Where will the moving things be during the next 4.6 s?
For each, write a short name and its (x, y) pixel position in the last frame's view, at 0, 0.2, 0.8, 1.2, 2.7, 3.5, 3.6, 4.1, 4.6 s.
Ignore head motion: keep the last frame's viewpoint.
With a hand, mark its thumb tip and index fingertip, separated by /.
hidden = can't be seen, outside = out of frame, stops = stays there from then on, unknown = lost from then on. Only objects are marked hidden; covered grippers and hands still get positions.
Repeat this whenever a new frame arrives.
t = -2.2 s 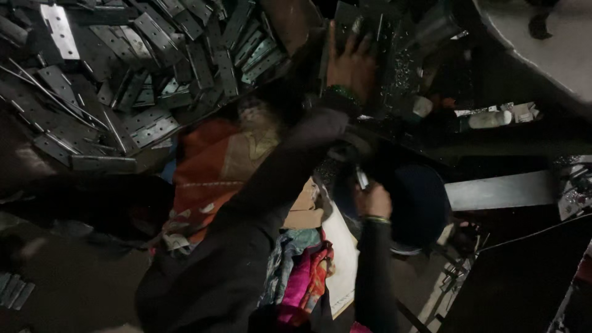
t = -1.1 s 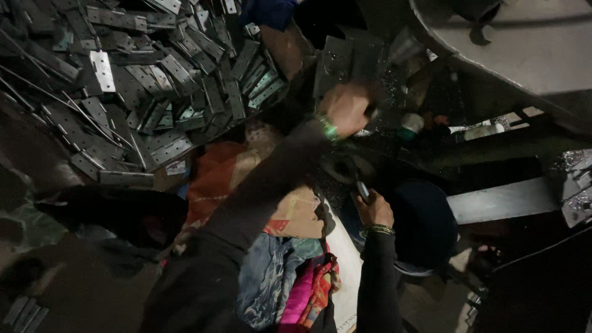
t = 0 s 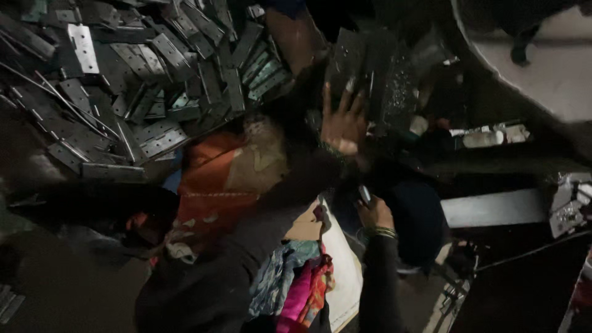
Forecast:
steel hinge: (363, 92) (362, 96) (364, 83) (366, 75) (369, 59) (369, 58) (370, 58) (371, 58) hidden
left hand: (368, 124)/(364, 103) (360, 129)/(362, 108) (370, 115)/(365, 97) (372, 109)/(369, 87) (363, 90)/(367, 73) (365, 100)/(368, 79) (364, 89)/(368, 69) (355, 92)/(362, 81) (348, 106)/(352, 91)

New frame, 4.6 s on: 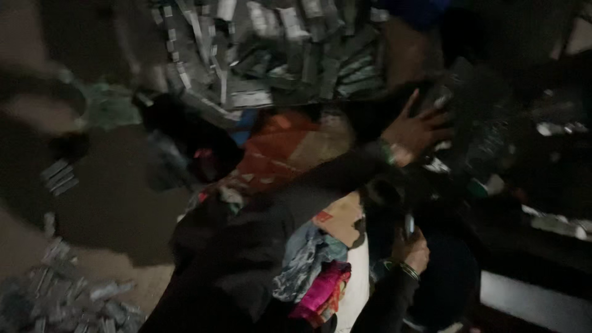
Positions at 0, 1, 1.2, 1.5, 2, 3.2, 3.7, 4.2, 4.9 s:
steel hinge: hidden (252, 56) (251, 56) (252, 57) (252, 47) (452, 126) (457, 124) (459, 125) (454, 128)
left hand: (431, 139)/(441, 126) (267, 83)/(265, 69) (261, 88)/(258, 71) (260, 82)/(258, 67) (258, 68)/(263, 60) (439, 157)/(446, 143) (447, 148)/(457, 131) (441, 154)/(455, 133) (441, 162)/(450, 139)
right hand: (397, 222)/(407, 228) (398, 220)/(408, 226) (398, 220)/(408, 226) (397, 218)/(407, 222) (394, 216)/(403, 220) (408, 226)/(418, 235) (405, 231)/(412, 236) (397, 230)/(405, 230) (405, 225)/(414, 230)

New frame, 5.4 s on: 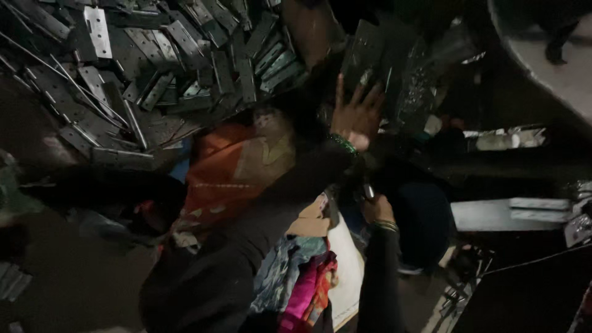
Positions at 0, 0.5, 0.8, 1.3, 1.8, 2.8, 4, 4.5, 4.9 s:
steel hinge: (379, 85) (383, 74) (384, 66) (385, 60) (390, 54) hidden hidden hidden hidden
steel hinge: hidden hidden hidden hidden hidden hidden (376, 90) (376, 87) (380, 74)
left hand: (376, 115)/(381, 94) (384, 106)/(381, 82) (388, 99)/(384, 73) (381, 91)/(385, 68) (382, 80)/(386, 67) (388, 99)/(382, 85) (375, 119)/(374, 110) (377, 118)/(380, 97) (378, 108)/(374, 98)
right hand: (362, 194)/(371, 196) (354, 195)/(365, 203) (371, 197)/(380, 198) (368, 197)/(377, 198) (353, 196)/(365, 202) (364, 185)/(375, 188) (372, 191)/(382, 188) (351, 195)/(365, 200) (354, 196)/(363, 199)

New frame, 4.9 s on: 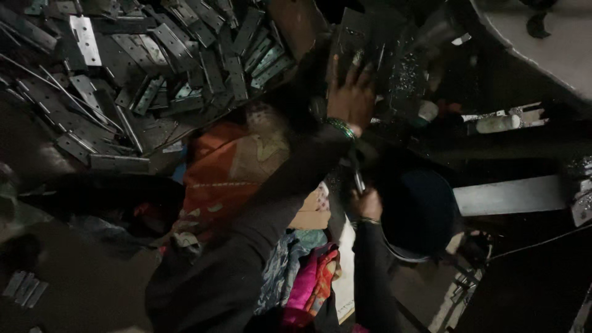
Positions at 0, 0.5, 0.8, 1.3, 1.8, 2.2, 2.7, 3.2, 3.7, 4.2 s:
metal machine lever handle: (359, 182) (370, 181) (366, 182) (359, 180) (362, 182) (379, 175) (367, 180) (370, 172) stops
steel hinge: (373, 62) (373, 55) (374, 52) (372, 50) (378, 42) (376, 40) (375, 42) hidden hidden hidden
left hand: (372, 97)/(369, 87) (373, 87)/(371, 71) (374, 91)/(370, 71) (373, 87)/(370, 65) (375, 75)/(374, 52) (372, 83)/(370, 69) (365, 83)/(368, 78) (306, 97)/(306, 76) (157, 111)/(144, 89) (155, 114)/(148, 103)
right hand: (356, 188)/(365, 190) (363, 186)/(374, 186) (358, 184)/(371, 187) (351, 187)/(364, 192) (356, 183)/(367, 185) (373, 184)/(381, 181) (358, 187)/(366, 186) (362, 180)/(373, 178) stops

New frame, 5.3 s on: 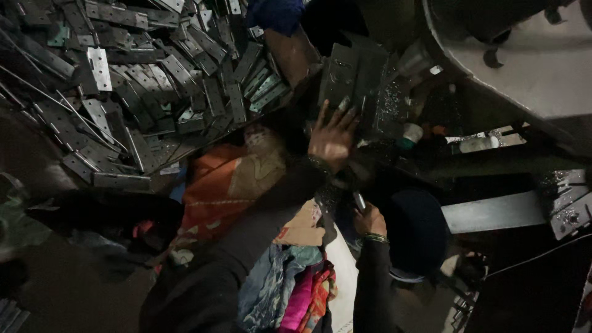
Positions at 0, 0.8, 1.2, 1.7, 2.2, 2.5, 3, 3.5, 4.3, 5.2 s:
steel hinge: (355, 107) (360, 96) (361, 90) (361, 80) (364, 74) (362, 71) hidden hidden hidden hidden
left hand: (353, 133)/(359, 117) (363, 121)/(361, 103) (360, 119)/(360, 104) (361, 112)/(359, 94) (364, 97)/(363, 78) (366, 101)/(363, 79) (353, 148)/(362, 134) (372, 134)/(370, 124) (356, 127)/(358, 113) (360, 127)/(363, 111)
right hand: (355, 208)/(362, 202) (363, 210)/(373, 208) (353, 208)/(366, 209) (347, 208)/(358, 213) (344, 211)/(354, 215) (350, 207)/(361, 209) (353, 201)/(362, 198) (355, 201)/(364, 200) (354, 208)/(364, 210) (361, 209)/(369, 206)

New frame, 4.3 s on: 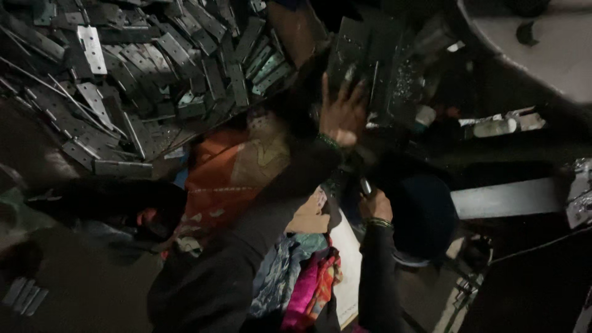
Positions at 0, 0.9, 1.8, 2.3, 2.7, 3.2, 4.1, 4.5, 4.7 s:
metal machine lever handle: (365, 188) (373, 185) (358, 185) (360, 185) (369, 185) (376, 182) (358, 185) (369, 183) (372, 181)
steel hinge: (365, 83) (367, 84) (367, 80) (371, 68) (372, 59) (372, 59) (377, 47) (379, 38) hidden
left hand: (365, 109)/(367, 94) (369, 109)/(372, 91) (366, 107)/(370, 87) (373, 99)/(371, 79) (373, 92)/(372, 72) (369, 93)/(366, 80) (365, 88)/(369, 74) (369, 87)/(371, 67) (360, 124)/(366, 93)
right hand: (361, 192)/(371, 194) (368, 193)/(376, 190) (352, 190)/(362, 194) (351, 189)/(363, 196) (363, 192)/(372, 191) (370, 191)/(380, 189) (351, 191)/(363, 196) (362, 190)/(375, 189) (362, 187)/(373, 182)

